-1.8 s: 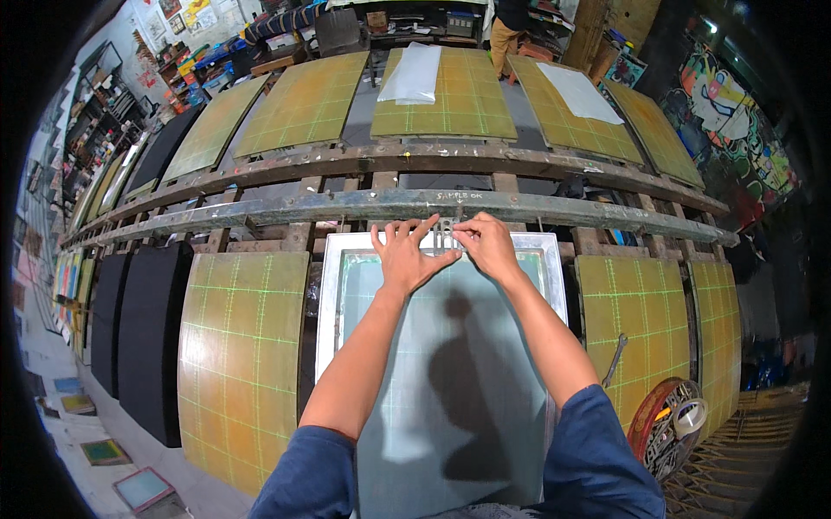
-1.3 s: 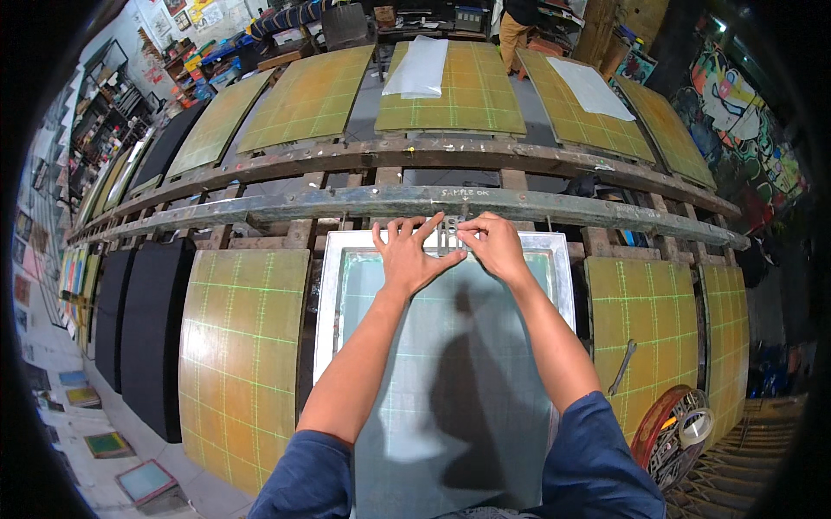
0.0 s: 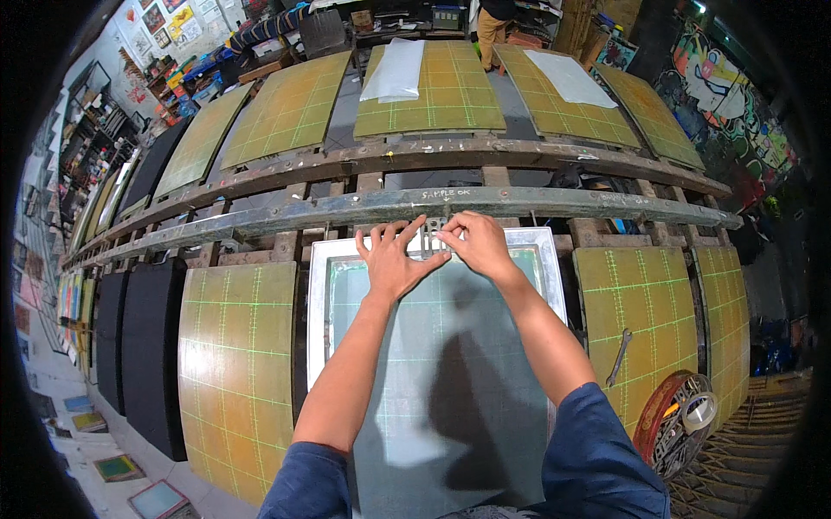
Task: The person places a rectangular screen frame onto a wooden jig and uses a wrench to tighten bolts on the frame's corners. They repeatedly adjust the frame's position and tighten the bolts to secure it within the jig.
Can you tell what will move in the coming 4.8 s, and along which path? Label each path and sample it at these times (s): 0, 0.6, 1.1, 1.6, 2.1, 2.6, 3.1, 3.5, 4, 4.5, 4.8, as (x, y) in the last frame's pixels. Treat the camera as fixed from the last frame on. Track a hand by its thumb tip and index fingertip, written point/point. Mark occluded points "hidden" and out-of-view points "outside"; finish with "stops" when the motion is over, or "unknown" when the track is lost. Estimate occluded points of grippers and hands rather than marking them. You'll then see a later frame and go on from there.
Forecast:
small metal bolt: hidden hidden hidden hidden hidden (618, 414) (468, 276) (426, 231) stops
right hand: (431, 243)/(451, 230) (434, 236)/(449, 233) (437, 238)/(449, 231) (429, 246)/(451, 221) (612, 419)/(628, 411) (617, 413)/(621, 412) (473, 281)/(477, 274) (430, 238)/(432, 231) (422, 243)/(435, 228) (428, 237)/(431, 233) (428, 237)/(431, 230)

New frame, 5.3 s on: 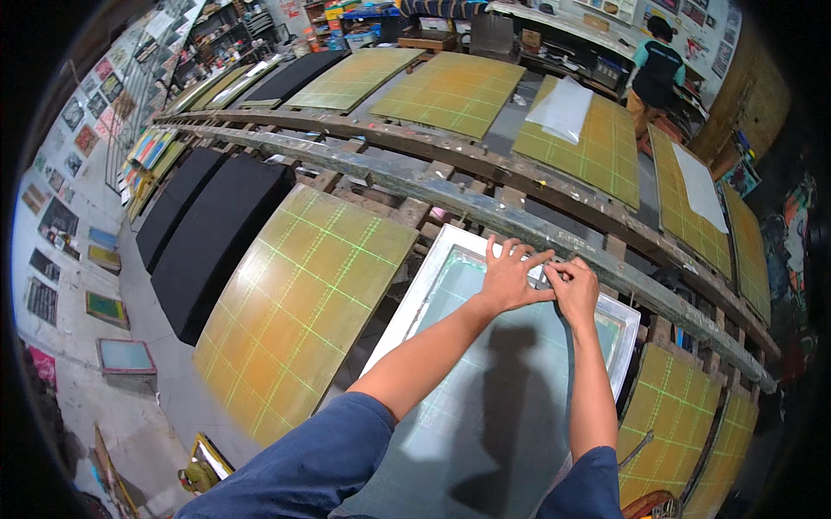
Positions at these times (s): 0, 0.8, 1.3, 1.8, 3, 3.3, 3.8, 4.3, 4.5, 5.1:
dark Y-shaped socket wrench: hidden hidden hidden hidden hidden outside outside (692, 508) (703, 435) (666, 291)
left hand: (551, 297)/(549, 253) (537, 294)/(538, 250) (535, 293)/(536, 249) (535, 292)/(534, 246) (538, 286)/(535, 242) (541, 284)/(537, 241) (548, 292)/(543, 247) (551, 292)/(545, 248) (552, 294)/(545, 249) (557, 295)/(549, 251)
right hand: (543, 272)/(551, 266) (535, 268)/(542, 261) (533, 264)/(545, 265) (536, 262)/(543, 258) (599, 460)/(615, 454) outside outside (694, 497)/(684, 494) (705, 422)/(679, 427) (642, 289)/(661, 279)

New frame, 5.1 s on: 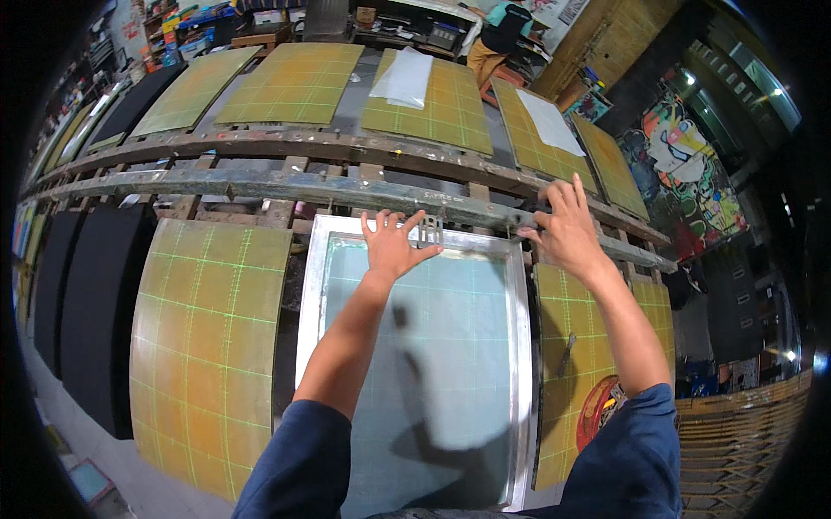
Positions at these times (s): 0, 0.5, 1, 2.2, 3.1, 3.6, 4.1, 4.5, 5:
dark Y-shaped socket wrench: (545, 219) (478, 212) (456, 210) (478, 194) (455, 219) (450, 201) stops
right hand: (523, 223)/(537, 210) (478, 221)/(465, 216) (461, 215)/(460, 212) (476, 208)/(486, 202) (469, 218)/(455, 219) (452, 211)/(450, 183) (479, 212)/(458, 207) (458, 215)/(464, 204) (468, 201)/(462, 196)

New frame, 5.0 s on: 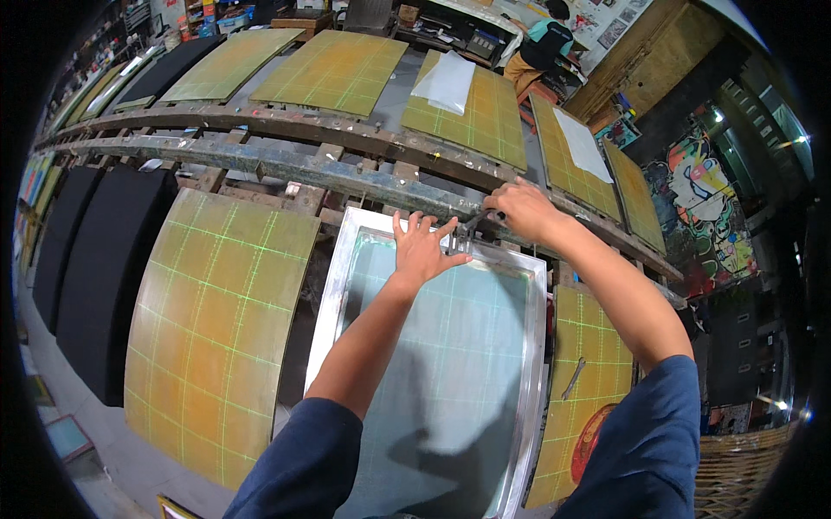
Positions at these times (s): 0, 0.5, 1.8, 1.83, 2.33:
dark Y-shaped socket wrench: (484, 215) (472, 225) stops
left hand: (468, 260)/(451, 219) (466, 260)/(449, 220) (462, 240)/(457, 230) stops
right hand: (497, 214)/(492, 209) (470, 224)/(482, 224) (475, 219)/(483, 214) (474, 222)/(492, 222) (489, 219)/(469, 201)

